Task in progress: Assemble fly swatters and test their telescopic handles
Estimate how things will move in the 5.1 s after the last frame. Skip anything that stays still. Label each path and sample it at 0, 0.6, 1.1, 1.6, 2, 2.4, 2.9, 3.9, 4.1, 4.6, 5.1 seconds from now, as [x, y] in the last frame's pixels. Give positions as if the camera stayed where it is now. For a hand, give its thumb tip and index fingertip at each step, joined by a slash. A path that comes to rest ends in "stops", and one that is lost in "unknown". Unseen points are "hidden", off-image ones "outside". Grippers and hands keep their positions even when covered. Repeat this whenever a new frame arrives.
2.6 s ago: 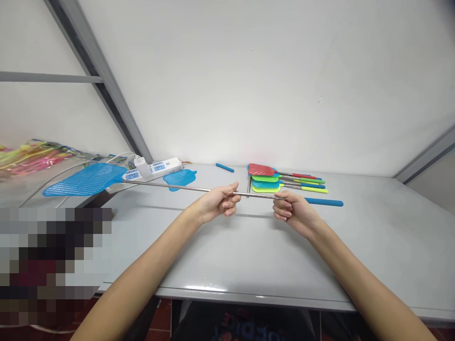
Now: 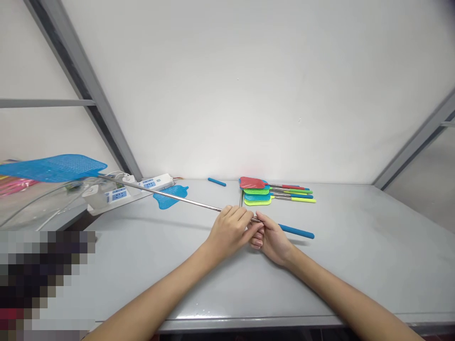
blue fly swatter with extended telescopic metal handle: [185, 201] [185, 200] [186, 203] [189, 203] [186, 204] [183, 207] [180, 210] [178, 207] [179, 209] [171, 214] [165, 215]
left hand: [257, 226]/[252, 223] [248, 215]/[240, 224] [242, 212]/[233, 221] [238, 211]/[231, 218] [235, 209]/[228, 216] [232, 212]/[224, 218] [231, 215]/[224, 222] [221, 210]/[215, 219] [220, 210]/[217, 220] [218, 210]/[220, 220] [224, 209]/[221, 218]
right hand: [257, 213]/[262, 231] [254, 215]/[265, 232] [253, 215]/[267, 231] [255, 216]/[269, 232] [258, 215]/[273, 231] [259, 217]/[276, 232] [260, 220]/[279, 236] [260, 219]/[277, 236] [262, 216]/[276, 238] [278, 203]/[281, 227] [268, 211]/[268, 229]

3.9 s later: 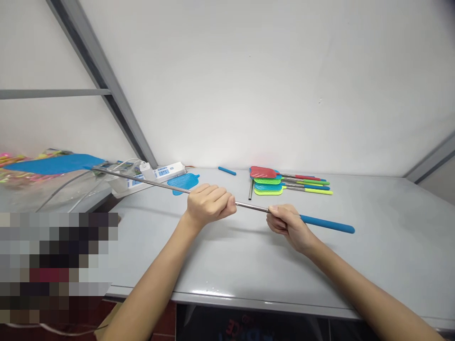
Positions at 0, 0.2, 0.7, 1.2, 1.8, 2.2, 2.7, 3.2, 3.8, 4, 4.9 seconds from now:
blue fly swatter with extended telescopic metal handle: [188, 191] [189, 193] [181, 198] [176, 199] [176, 201] [170, 205] [171, 214] [177, 203] [176, 196] [179, 197] [183, 198]
left hand: [230, 197]/[224, 205] [229, 196]/[227, 207] [227, 197]/[229, 206] [233, 196]/[230, 205] [261, 228]/[269, 223] [260, 212]/[267, 218] [259, 206]/[265, 221] [261, 204]/[275, 213] [252, 197]/[261, 210] [254, 199]/[258, 216] [251, 201]/[246, 220]
right hand: [271, 208]/[288, 225] [273, 205]/[287, 228] [290, 192]/[293, 217] [279, 200]/[278, 218] [285, 198]/[286, 214] [287, 197]/[287, 215] [285, 209]/[287, 225] [286, 212]/[288, 226] [275, 207]/[276, 222] [274, 204]/[274, 222] [270, 203]/[276, 222]

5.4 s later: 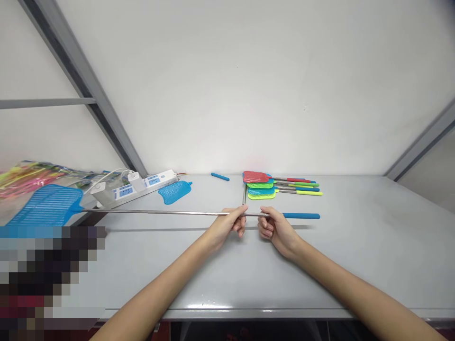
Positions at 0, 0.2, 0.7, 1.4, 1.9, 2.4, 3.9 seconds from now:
blue fly swatter with extended telescopic metal handle: [172, 213] [171, 217] [167, 220] [166, 217] [166, 212] [158, 207] [162, 202]
left hand: [247, 209]/[243, 229] [251, 212]/[248, 229] [256, 217]/[258, 232] [252, 217]/[257, 233] [248, 214]/[246, 229] [244, 208]/[236, 220] [224, 199]/[215, 211]
right hand: [264, 208]/[269, 226] [264, 208]/[269, 227] [260, 212]/[262, 232] [258, 215]/[262, 234] [257, 216]/[261, 232] [263, 210]/[274, 221] [279, 197]/[292, 212]

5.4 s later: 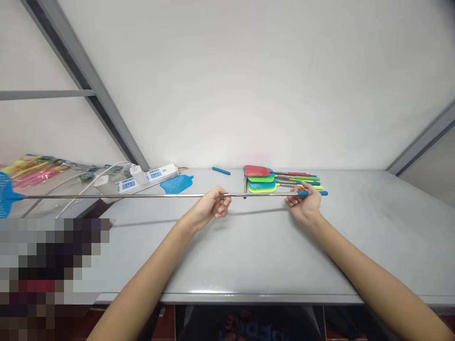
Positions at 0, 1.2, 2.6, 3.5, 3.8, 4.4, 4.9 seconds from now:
blue fly swatter with extended telescopic metal handle: [151, 196] [178, 198] [158, 209] [165, 208] [163, 206] [161, 207] [165, 208]
left hand: [227, 193]/[224, 206] [248, 192]/[247, 207] [256, 202]/[248, 221] [252, 202]/[245, 221] [248, 199]/[242, 219] [248, 200]/[251, 225] [251, 202]/[253, 227]
right hand: [302, 183]/[303, 193] [307, 190]/[314, 195] [296, 198]/[302, 208] [294, 197]/[300, 204] [287, 197]/[290, 199] [279, 203]/[277, 204] [275, 204]/[270, 205]

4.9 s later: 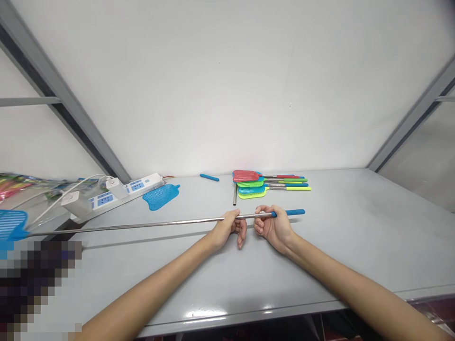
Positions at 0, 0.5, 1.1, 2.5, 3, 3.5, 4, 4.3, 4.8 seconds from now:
right hand: [266, 210]/[260, 212] [263, 213]/[257, 214] [258, 212]/[252, 217] [254, 215]/[250, 236] [253, 215]/[253, 237] [254, 213]/[251, 233] [253, 212]/[250, 231] stops

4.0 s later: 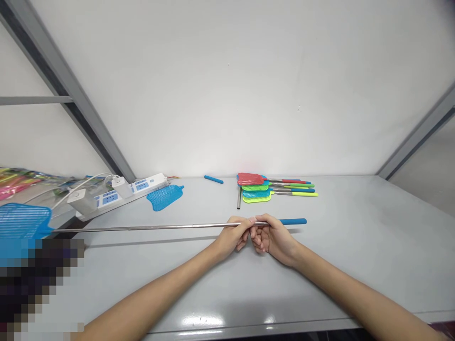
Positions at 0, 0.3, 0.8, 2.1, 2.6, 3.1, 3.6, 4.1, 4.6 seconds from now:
blue fly swatter with extended telescopic metal handle: [153, 227] [152, 227] [152, 227] [170, 225] [169, 222] [168, 222] [160, 225] [160, 226] [177, 224]
left hand: [253, 218]/[253, 238] [252, 220]/[252, 237] [246, 216]/[245, 238] [249, 220]/[250, 242] [252, 218]/[252, 239] [248, 219]/[248, 241] [248, 215]/[251, 236] [246, 212]/[249, 231] [246, 208]/[253, 234]
right hand: [258, 218]/[256, 237] [259, 218]/[255, 236] [259, 216]/[255, 235] [259, 221]/[254, 238] [260, 219]/[257, 235] [259, 219]/[256, 234] [259, 216]/[256, 230] [259, 215]/[256, 230] [274, 213]/[278, 225]

